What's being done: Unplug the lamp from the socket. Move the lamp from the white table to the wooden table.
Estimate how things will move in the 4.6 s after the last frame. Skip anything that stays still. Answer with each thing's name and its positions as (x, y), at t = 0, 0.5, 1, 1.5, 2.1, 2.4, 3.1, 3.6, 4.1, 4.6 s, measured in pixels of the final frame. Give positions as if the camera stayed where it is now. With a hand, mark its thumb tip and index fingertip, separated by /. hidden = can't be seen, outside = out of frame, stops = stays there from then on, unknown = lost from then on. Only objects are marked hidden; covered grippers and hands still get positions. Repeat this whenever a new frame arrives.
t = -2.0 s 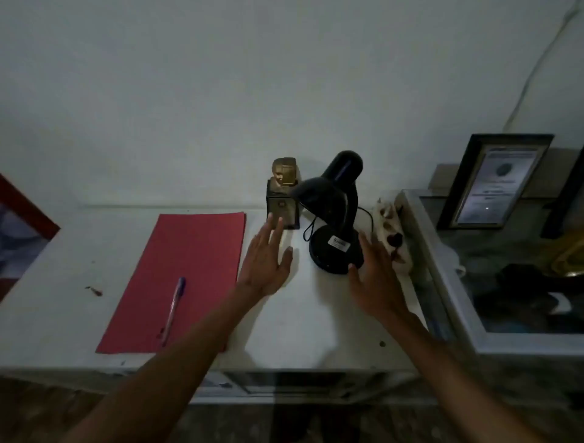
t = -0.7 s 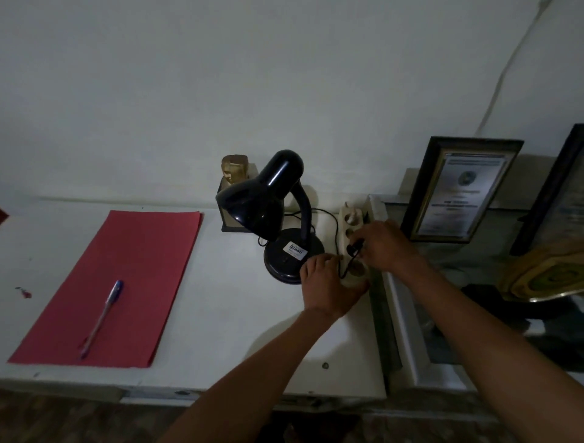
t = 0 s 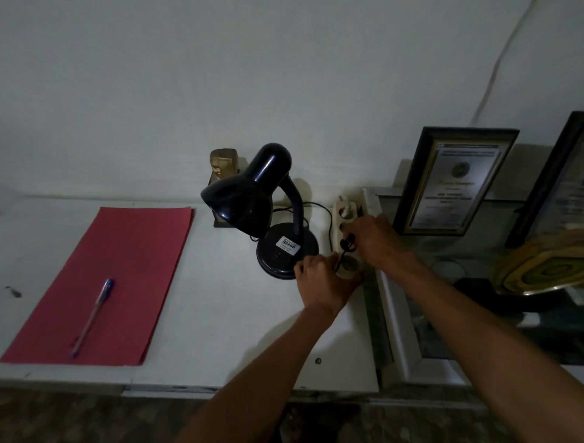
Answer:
black desk lamp: (265, 210) (265, 210) (265, 210) (265, 210) (264, 214) (265, 212) (260, 224) (272, 211) outside hidden
black two-pin lamp plug: (348, 244) (352, 227) (342, 228) (342, 197) outside (159, 30) (164, 145) (115, 135) outside outside
left hand: (361, 271)/(338, 260) (363, 274)/(338, 262) (310, 246)/(315, 236) (352, 205)/(349, 213) (257, 27)/(247, 19) (173, 53)/(165, 54) (178, 157)/(172, 158) (140, 142)/(142, 147) (286, 404)/(280, 401) outside
right hand: (357, 237)/(349, 236) (364, 223)/(351, 225) (350, 233)/(334, 223) (356, 220)/(351, 205) (281, 251)/(313, 217) (260, 270)/(302, 213) (256, 290)/(298, 238) (243, 317)/(303, 244) outside outside

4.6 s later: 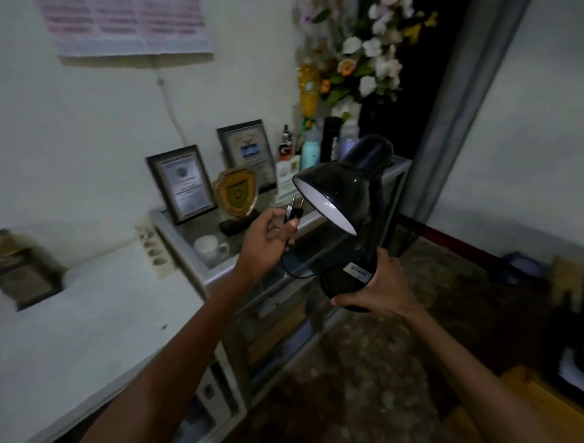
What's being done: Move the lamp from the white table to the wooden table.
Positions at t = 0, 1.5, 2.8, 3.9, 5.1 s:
black desk lamp: (354, 217) (566, 158) outside outside hidden
black two-pin lamp plug: (294, 213) (522, 142) outside outside outside
left hand: (293, 223)/(291, 220) (521, 146)/(523, 143) outside outside outside
right hand: (334, 303)/(362, 252) (537, 184)/(564, 182) outside outside outside

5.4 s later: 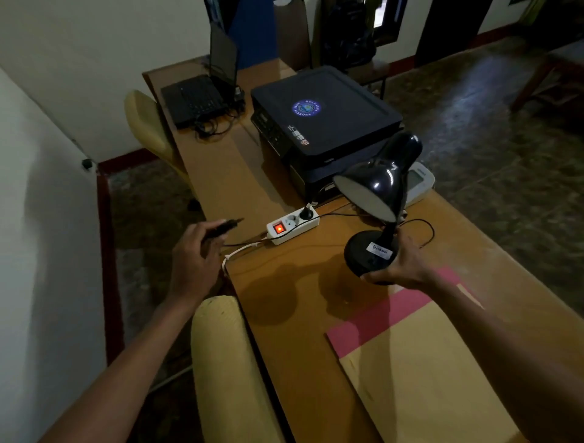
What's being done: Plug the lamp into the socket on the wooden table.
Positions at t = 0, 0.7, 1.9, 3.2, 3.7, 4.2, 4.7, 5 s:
black desk lamp: (383, 206) (341, 250) (338, 267) (338, 267) (345, 261) (423, 233) (438, 225) (445, 224)
black two-pin lamp plug: (222, 229) (217, 196) outside (143, 225) (216, 216) (259, 193) (266, 201) (263, 207)
left hand: (221, 237)/(221, 223) (220, 204)/(216, 194) outside (143, 234)/(142, 221) (215, 224)/(215, 212) (259, 200)/(255, 189) (265, 208)/(264, 196) (260, 212)/(259, 199)
right hand: (363, 279)/(381, 230) (333, 304)/(354, 253) (369, 283)/(366, 248) (293, 323)/(305, 307) (319, 292)/(364, 262) (379, 264)/(419, 249) (393, 260)/(421, 240) (400, 258)/(427, 236)

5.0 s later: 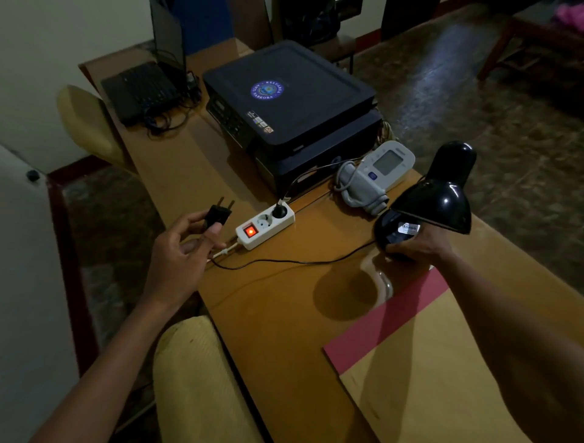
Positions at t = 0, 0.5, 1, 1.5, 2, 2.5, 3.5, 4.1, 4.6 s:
black desk lamp: (429, 206) (436, 193) (431, 198) stops
black two-pin lamp plug: (217, 216) (239, 231) (259, 227) (270, 215) (263, 218) stops
left hand: (214, 222)/(210, 207) (241, 239)/(235, 227) (259, 244)/(257, 238) (257, 244)/(239, 223) (255, 239)/(240, 220) (256, 240)/(240, 224) (256, 238)/(240, 225) (256, 238)/(240, 225) (283, 247)/(279, 222)
right hand: (386, 249)/(413, 221) (384, 238)/(424, 222) (256, 231)/(253, 238) (273, 216)/(276, 210) (260, 212)/(264, 209) (266, 221)/(266, 214) (263, 220)/(247, 193) (261, 214)/(264, 207) (364, 220)/(363, 222)

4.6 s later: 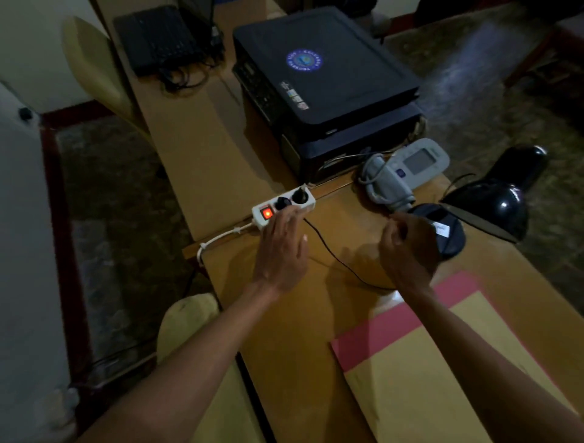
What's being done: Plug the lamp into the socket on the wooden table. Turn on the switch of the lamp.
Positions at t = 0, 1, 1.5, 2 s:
left hand: (305, 237)/(304, 210) (324, 303)/(307, 268) stops
right hand: (395, 221)/(392, 223) (417, 262)/(435, 244) (415, 262)/(436, 244) (411, 264)/(431, 241)

